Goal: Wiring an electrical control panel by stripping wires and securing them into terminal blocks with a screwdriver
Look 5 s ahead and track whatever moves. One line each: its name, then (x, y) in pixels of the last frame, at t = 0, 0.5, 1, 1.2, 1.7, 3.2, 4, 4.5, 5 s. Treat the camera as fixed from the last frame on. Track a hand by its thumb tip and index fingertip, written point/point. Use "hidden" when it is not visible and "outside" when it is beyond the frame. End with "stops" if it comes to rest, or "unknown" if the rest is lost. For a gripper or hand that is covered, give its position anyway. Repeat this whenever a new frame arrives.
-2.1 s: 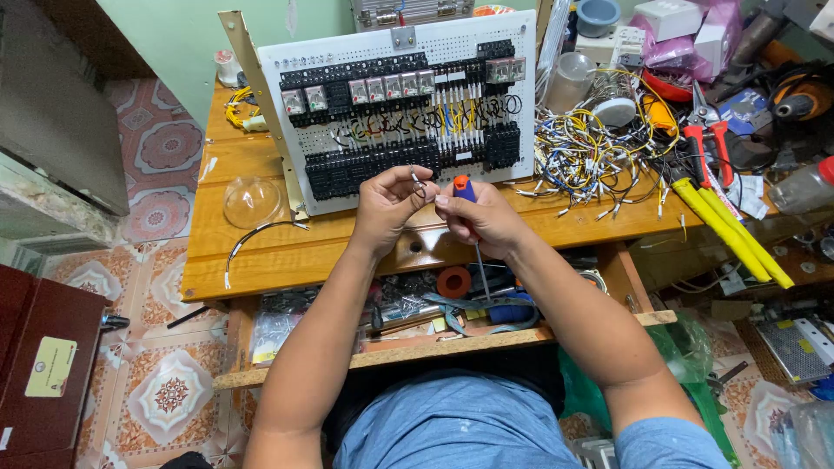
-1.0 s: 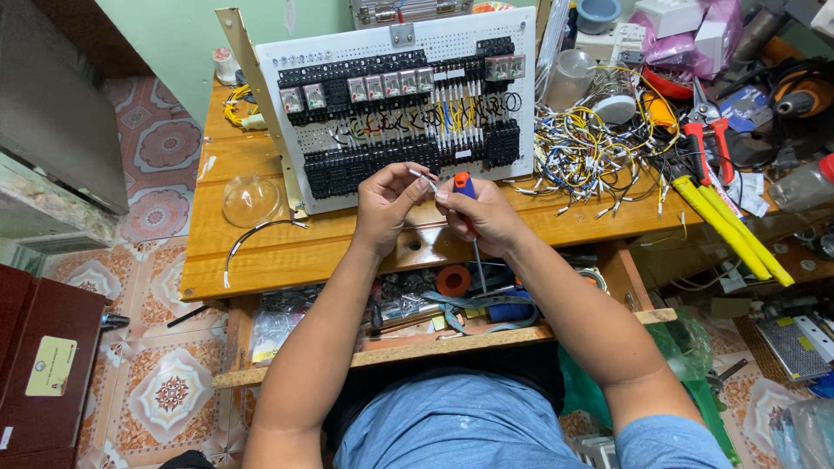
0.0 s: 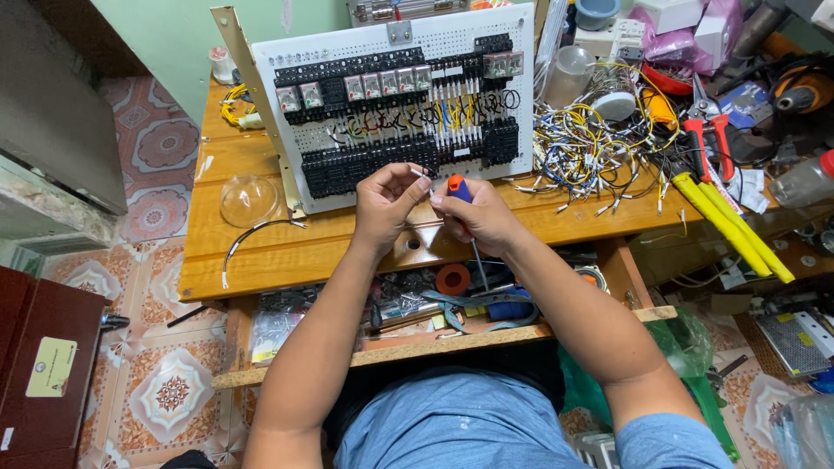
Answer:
short black wire with white ends: (426, 180) (425, 178) (427, 177) (429, 179) (428, 179) (425, 181) (429, 178) (361, 146) (323, 134)
left hand: (428, 179)/(421, 167) (431, 179)/(423, 169) (434, 181)/(428, 168) (434, 183)/(426, 168) (433, 182)/(425, 171) (425, 177)/(424, 172) (435, 185)/(432, 182) (359, 143)/(360, 147) (326, 130)/(322, 133)
right hand: (432, 199)/(435, 203) (432, 198)/(436, 203) (431, 199)/(434, 200) (430, 200)/(436, 202) (430, 200)/(434, 201) (425, 201)/(432, 197) (439, 185)/(442, 181) (437, 182)/(438, 181) (435, 188)/(436, 186)

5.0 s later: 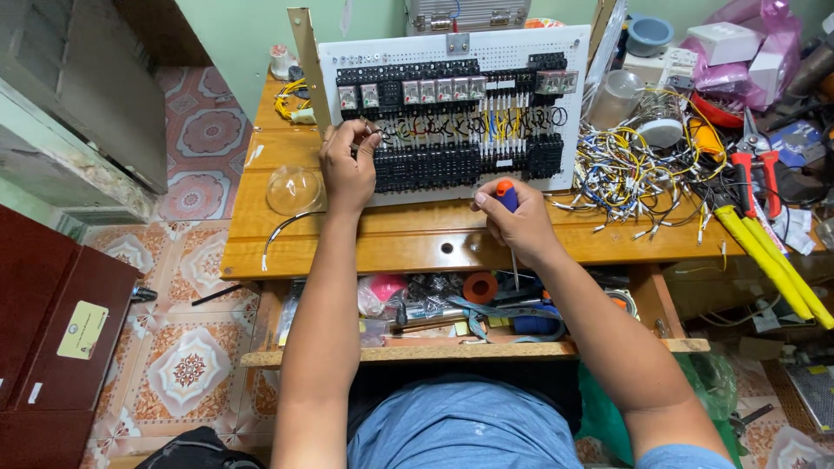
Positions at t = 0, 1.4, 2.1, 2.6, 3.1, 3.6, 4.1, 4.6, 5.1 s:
orange and blue screwdriver: (509, 229) (473, 208) (484, 216) (473, 218) (470, 220) (471, 221) (470, 218) (465, 222) (425, 167)
short black wire with white ends: (374, 133) (423, 170) (449, 175) (378, 136) (366, 135) (377, 135) stops
left hand: (377, 130)/(373, 132) (427, 168)/(427, 172) (456, 176)/(453, 171) (382, 133)/(379, 135) (371, 131)/(367, 134) (381, 135)/(378, 136) (380, 137)/(377, 138) stops
right hand: (475, 195)/(477, 193) (429, 188)/(432, 181) (460, 198)/(465, 196) (450, 202)/(451, 197) (448, 207)/(449, 201) (447, 207)/(448, 202) (446, 206)/(447, 201) (441, 216)/(440, 204) (422, 183)/(429, 159)

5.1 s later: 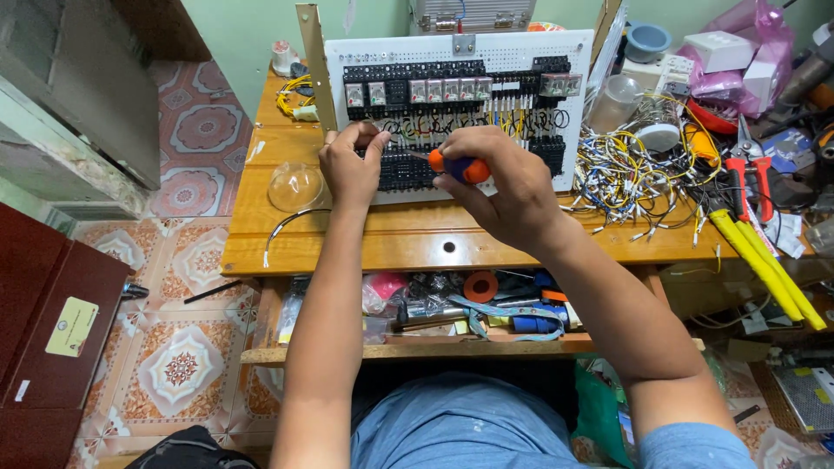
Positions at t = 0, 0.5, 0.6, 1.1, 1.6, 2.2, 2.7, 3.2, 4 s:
orange and blue screwdriver: (440, 162) (409, 162) (410, 166) hidden hidden hidden hidden hidden (453, 173)
right hand: (437, 178)/(446, 154) (403, 173)/(407, 153) (401, 177)/(402, 157) (376, 180)/(370, 157) (388, 187)/(372, 163) (386, 182)/(372, 154) (373, 181)/(375, 154) (389, 184)/(369, 160) (460, 161)/(471, 153)

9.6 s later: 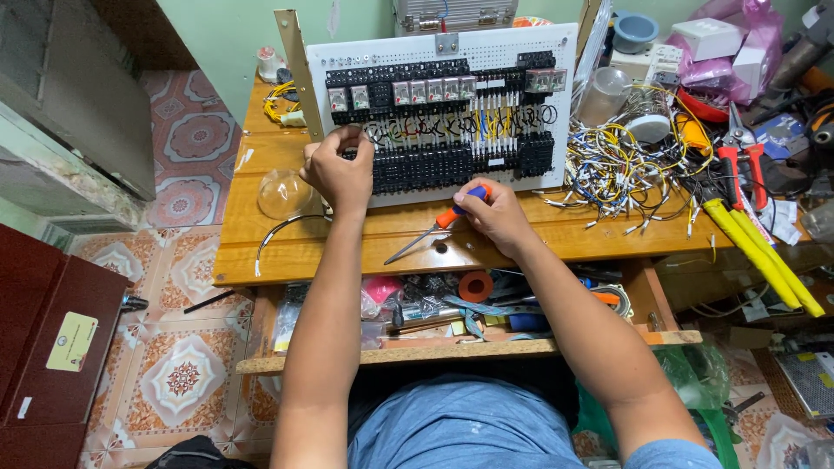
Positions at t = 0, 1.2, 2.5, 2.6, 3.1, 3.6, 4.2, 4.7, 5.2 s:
orange and blue screwdriver: (447, 218) (446, 219) (443, 220) (442, 221) (443, 221) (442, 222) (441, 222) (443, 153) (403, 129)
right hand: (456, 199)/(459, 199) (453, 199)/(456, 198) (451, 202)/(454, 202) (452, 202)/(455, 201) (452, 203)/(455, 203) (451, 203)/(454, 203) (452, 203)/(455, 202) (454, 149)/(465, 135) (401, 137)/(419, 114)

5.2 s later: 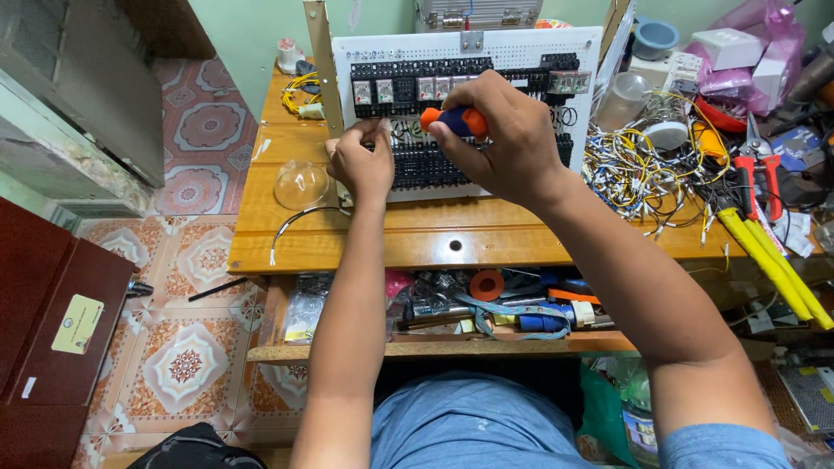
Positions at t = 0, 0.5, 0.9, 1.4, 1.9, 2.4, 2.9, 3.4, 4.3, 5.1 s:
orange and blue screwdriver: (437, 121) (438, 123) (442, 124) (433, 116) (417, 122) (406, 130) (400, 136) hidden hidden hidden
left hand: (385, 119)/(384, 123) (384, 125)/(383, 130) (383, 124)/(380, 129) (385, 133)/(385, 130) (385, 128)/(387, 131) (383, 127)/(385, 130) (378, 129)/(383, 127) (382, 133)/(383, 140) (377, 135)/(379, 140) (377, 146)/(374, 148)
right hand: (434, 129)/(452, 107) (435, 128)/(455, 105) (437, 131)/(459, 109) (424, 122)/(443, 100) (404, 124)/(426, 110) (388, 129)/(411, 115) (386, 130)/(405, 120) (390, 123)/(387, 125) (357, 130)/(373, 127) (370, 143)/(379, 143)

